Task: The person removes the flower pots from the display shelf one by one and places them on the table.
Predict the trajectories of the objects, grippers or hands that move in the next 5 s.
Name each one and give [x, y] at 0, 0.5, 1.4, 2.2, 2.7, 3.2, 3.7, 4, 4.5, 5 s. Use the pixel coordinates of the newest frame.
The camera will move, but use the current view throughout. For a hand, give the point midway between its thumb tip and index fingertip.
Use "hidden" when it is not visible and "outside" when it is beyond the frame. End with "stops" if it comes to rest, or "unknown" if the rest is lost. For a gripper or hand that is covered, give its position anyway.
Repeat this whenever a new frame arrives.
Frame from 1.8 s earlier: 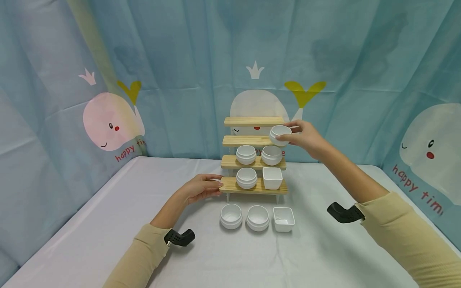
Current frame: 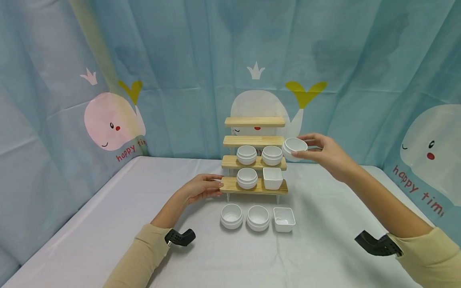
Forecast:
round white flower pot: [295, 149] [297, 155] [306, 171] [312, 186] [315, 196] [314, 204] [313, 209] [311, 213] [309, 219] [309, 221]
right hand: [292, 145] [295, 152] [302, 169] [309, 184] [312, 194] [311, 203] [309, 208] [309, 212] [306, 219] [306, 221]

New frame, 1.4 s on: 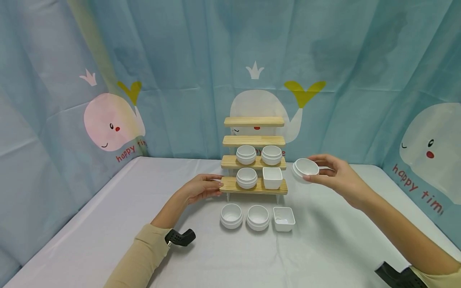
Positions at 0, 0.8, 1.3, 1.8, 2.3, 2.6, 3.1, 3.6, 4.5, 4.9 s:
round white flower pot: [305, 170] [312, 186] [314, 196] [313, 204] [312, 209] [311, 212] [309, 219] stops
right hand: [302, 168] [309, 184] [312, 194] [310, 202] [309, 207] [308, 212] [306, 218] [305, 221] [306, 222] [307, 217]

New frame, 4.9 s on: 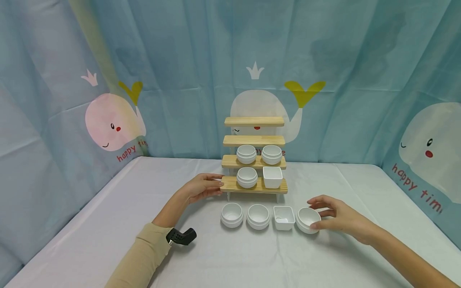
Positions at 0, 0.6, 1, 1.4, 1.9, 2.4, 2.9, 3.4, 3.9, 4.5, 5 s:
right hand: [307, 216] [311, 206] [312, 201] [315, 197] [317, 195] [318, 191] [312, 188] [307, 182] [301, 179] [294, 171] [287, 163]

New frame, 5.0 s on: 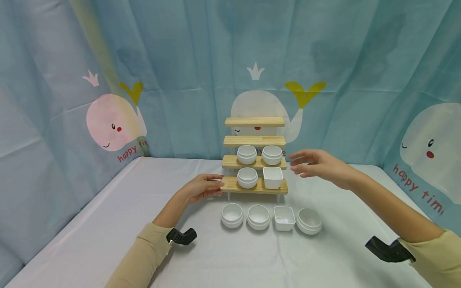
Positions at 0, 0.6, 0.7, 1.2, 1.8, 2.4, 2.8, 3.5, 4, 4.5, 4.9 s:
right hand: [287, 164] [275, 157] [274, 156] [265, 153] [258, 148] [252, 147] [248, 147] [242, 149] [240, 148] stops

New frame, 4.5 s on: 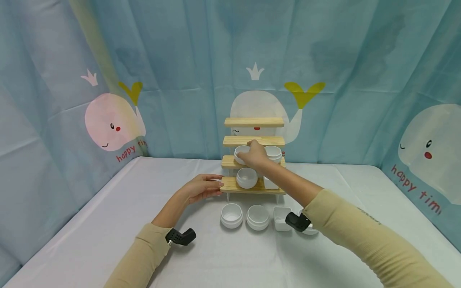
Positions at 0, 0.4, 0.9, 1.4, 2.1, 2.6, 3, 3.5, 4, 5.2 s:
round white flower pot: [243, 154] [242, 154] [241, 154] [240, 155] [238, 155] [239, 157] [240, 160] [238, 165] [238, 169] [239, 183]
right hand: [239, 149] [236, 150] [236, 149] [234, 150] [232, 151] [234, 153] [234, 156] [232, 160] [232, 165] [235, 180]

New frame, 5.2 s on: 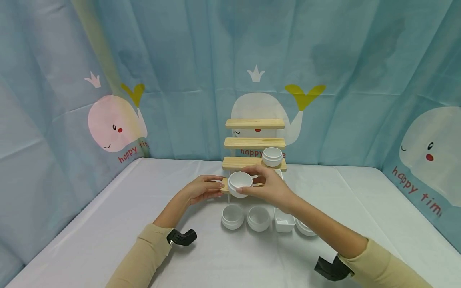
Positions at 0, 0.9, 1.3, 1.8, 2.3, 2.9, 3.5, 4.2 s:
round white flower pot: [240, 184] [238, 205] [236, 213] [234, 222] [232, 228] [230, 236] [230, 242] [230, 243]
right hand: [236, 181] [232, 204] [230, 212] [228, 221] [226, 228] [224, 236] [224, 243] [224, 245]

